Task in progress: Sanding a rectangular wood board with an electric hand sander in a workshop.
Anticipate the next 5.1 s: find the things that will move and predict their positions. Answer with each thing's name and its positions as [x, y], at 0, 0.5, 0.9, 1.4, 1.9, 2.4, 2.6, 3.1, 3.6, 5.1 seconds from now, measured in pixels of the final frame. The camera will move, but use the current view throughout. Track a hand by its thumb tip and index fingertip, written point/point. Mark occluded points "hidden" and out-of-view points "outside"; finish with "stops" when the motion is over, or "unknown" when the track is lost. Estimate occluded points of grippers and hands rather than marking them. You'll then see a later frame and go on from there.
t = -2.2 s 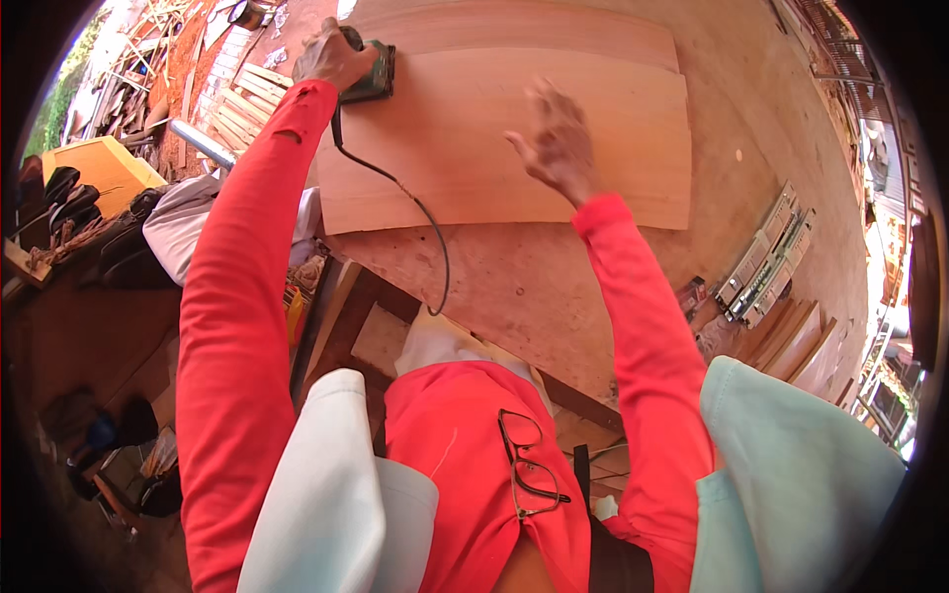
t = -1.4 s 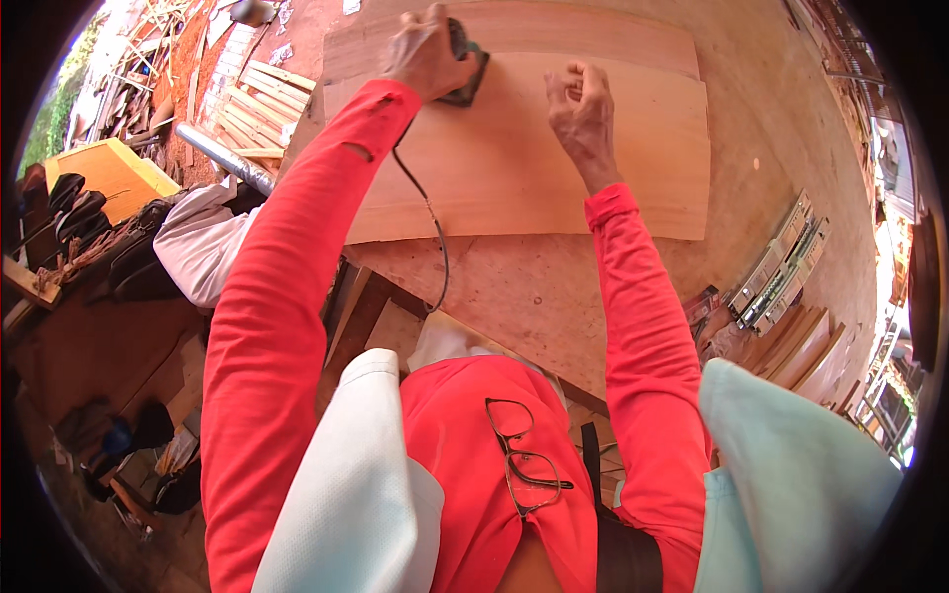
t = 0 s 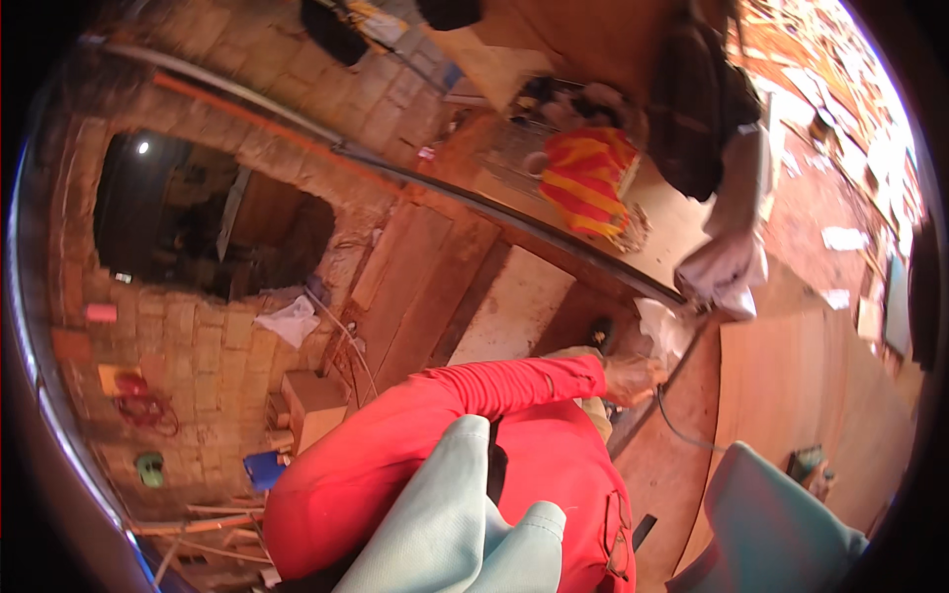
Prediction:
green corded electric hand sander: [805, 467] [804, 467] [804, 467] [803, 467] [811, 442] [816, 438] [823, 428] [816, 418] [814, 431] [799, 469]
left hand: [646, 394]/[657, 380] [642, 364]/[657, 349] [642, 388]/[649, 378] [675, 374]/[683, 367] [687, 363]/[688, 355] [691, 358]/[688, 352] [692, 360]/[689, 353] stops
right hand: [832, 443]/[830, 452] [705, 286]/[711, 292] [676, 230]/[688, 234] [824, 466]/[827, 484] [832, 439]/[836, 456] [836, 432]/[841, 449] [842, 424]/[848, 443] [836, 416]/[843, 435] [836, 424]/[843, 441] [819, 469]/[822, 488]

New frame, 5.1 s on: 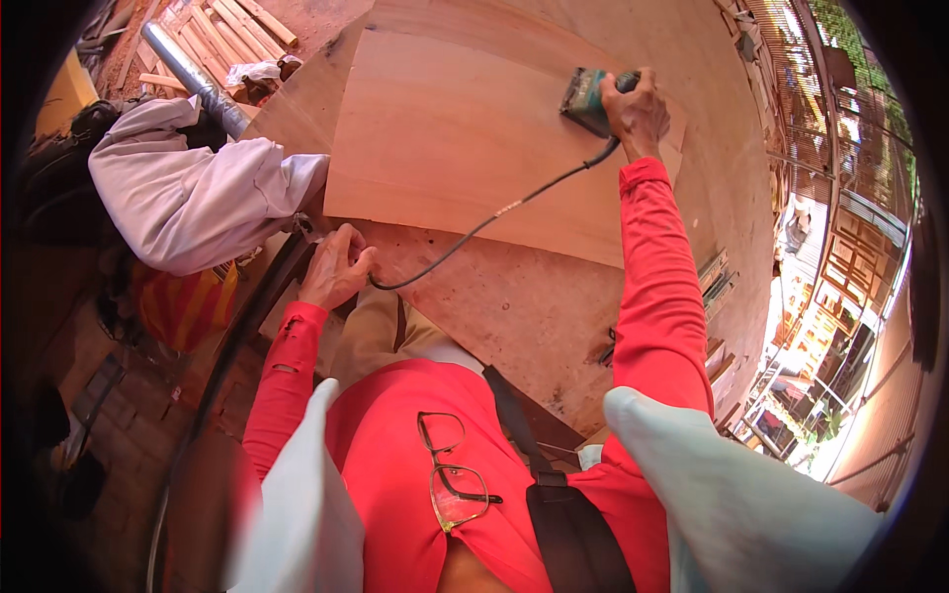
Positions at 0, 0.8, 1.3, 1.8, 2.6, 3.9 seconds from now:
green corded electric hand sander: [590, 101] [552, 74] [493, 47] [412, 26] [386, 42] [624, 125]
left hand: [371, 251]/[356, 246] [375, 247]/[360, 244] [383, 249]/[365, 244] [389, 250]/[372, 241] [391, 250]/[375, 240] [381, 128]/[371, 104]
right hand: [609, 74]/[638, 75] [562, 49]/[593, 42] [493, 19]/[527, 6] [404, 1]/outside [378, 18]/outside [635, 109]/[662, 106]

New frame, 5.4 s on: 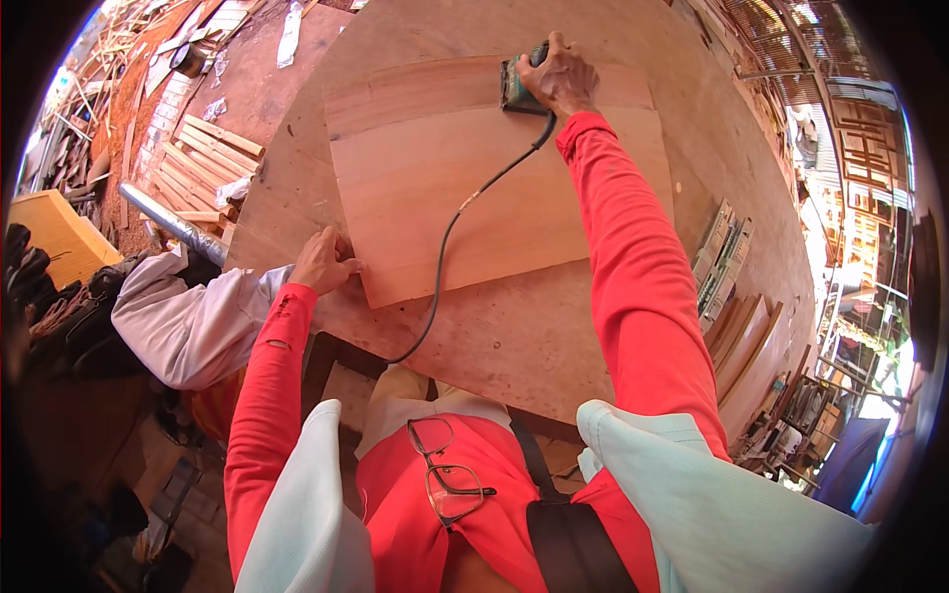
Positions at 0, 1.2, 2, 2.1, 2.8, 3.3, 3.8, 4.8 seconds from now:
green corded electric hand sander: [523, 83] [501, 88] [585, 115] [606, 117] [608, 115] [470, 138] [503, 116] [610, 110]
right hand: [525, 58]/[553, 44] [500, 65]/[527, 50] [592, 96]/[617, 87] [614, 95]/[638, 90] [617, 92]/[641, 85] [465, 119]/[491, 93] [502, 93]/[530, 74] [619, 88]/[644, 79]

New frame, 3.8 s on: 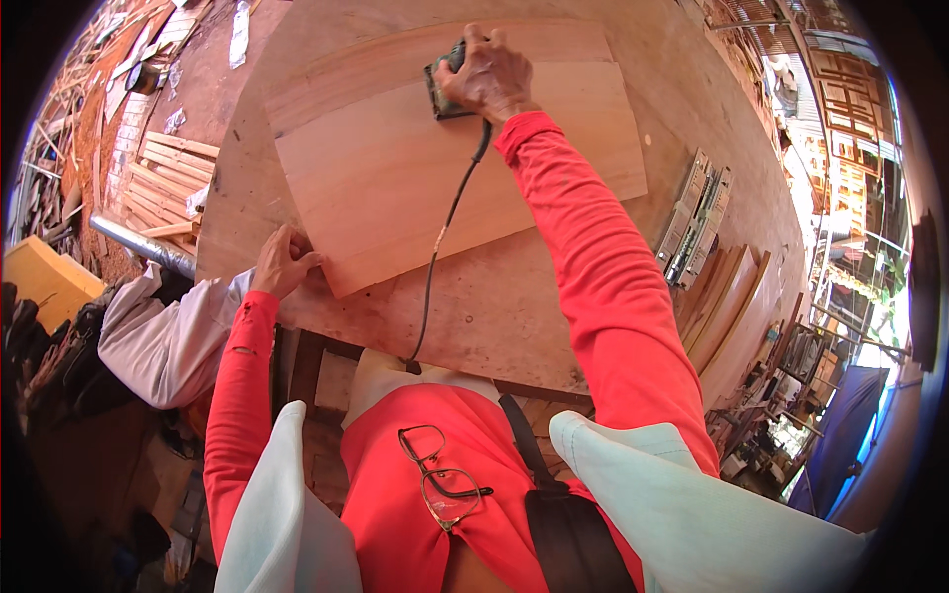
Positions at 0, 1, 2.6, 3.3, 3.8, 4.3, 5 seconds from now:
green corded electric hand sander: [449, 85] [568, 65] [486, 66] [593, 64] [475, 76] [477, 101] [539, 58]
left hand: [319, 256]/[297, 249] [313, 263]/[294, 254] [309, 271]/[291, 255] [307, 276]/[288, 258] [315, 267]/[292, 251] [363, 168]/[362, 133] [408, 121]/[411, 81]
right hand: [444, 61]/[474, 38] [575, 42]/[602, 30] [482, 41]/[508, 22] [600, 41]/[622, 36] [471, 51]/[497, 30] [473, 78]/[500, 52] [542, 31]/[562, 20]

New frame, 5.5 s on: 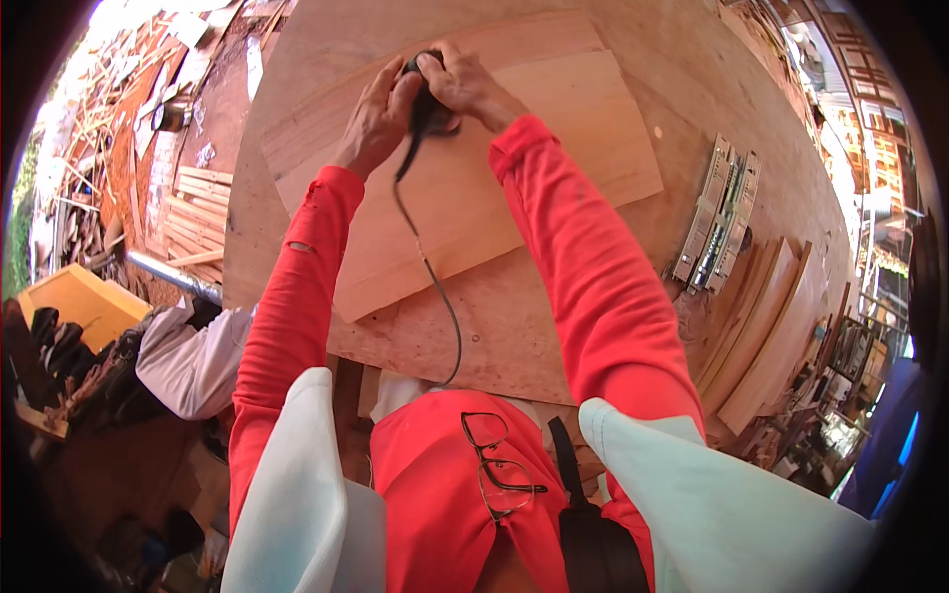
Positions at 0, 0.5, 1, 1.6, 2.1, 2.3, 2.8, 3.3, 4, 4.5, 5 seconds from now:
green corded electric hand sander: [429, 98] [394, 126] [470, 100] [516, 67] [544, 68] [581, 64] [634, 89] [552, 42] [421, 121] [380, 128] [375, 136]
left hand: [411, 81]/[399, 63] [394, 117]/[383, 75] [466, 101]/[467, 53] [514, 66]/[515, 23] [543, 65]/[545, 23] [593, 59]/[595, 20] [647, 83]/[651, 50] [565, 28]/outside [423, 117]/[402, 75] [379, 125]/[370, 80] [375, 133]/[356, 91]
right hand: [421, 62]/[452, 53] [515, 114]/[500, 77] [601, 145]/[604, 122] [568, 63]/[571, 38] [594, 164]/[604, 157] [553, 302]/[579, 285] [549, 306]/[569, 289] [536, 287]/[549, 277] [537, 292]/[569, 269] stops

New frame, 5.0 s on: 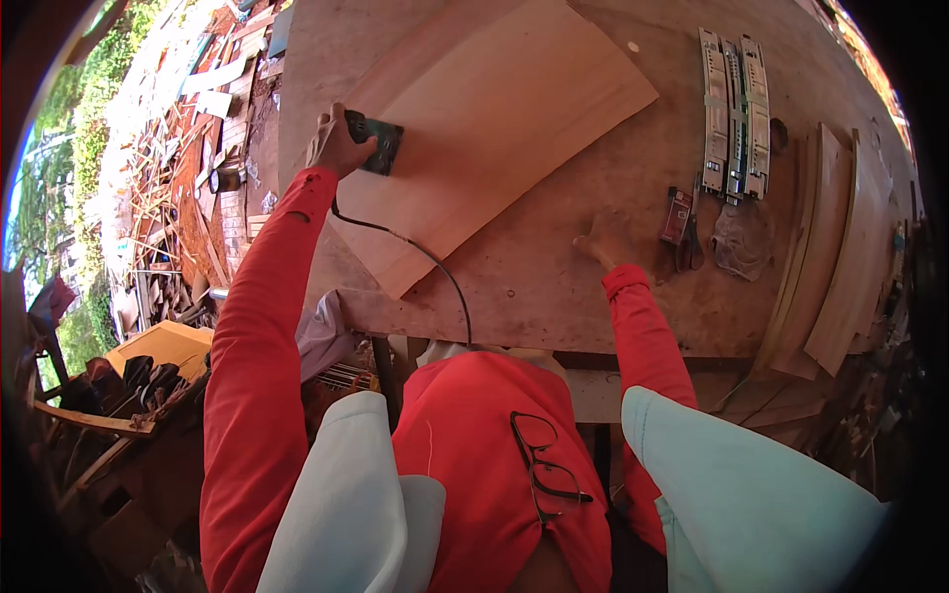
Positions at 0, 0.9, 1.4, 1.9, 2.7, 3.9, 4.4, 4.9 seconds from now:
green corded electric hand sander: [374, 142] [387, 87] [413, 78] [433, 64] [447, 32] [424, 105] [416, 129] [428, 120]
left hand: [371, 140]/[345, 113] [387, 79]/[357, 56] [409, 71]/[379, 45] [434, 57]/[406, 26] [452, 20]/outside [424, 97]/[395, 67] [418, 128]/[389, 99] [427, 120]/[398, 90]

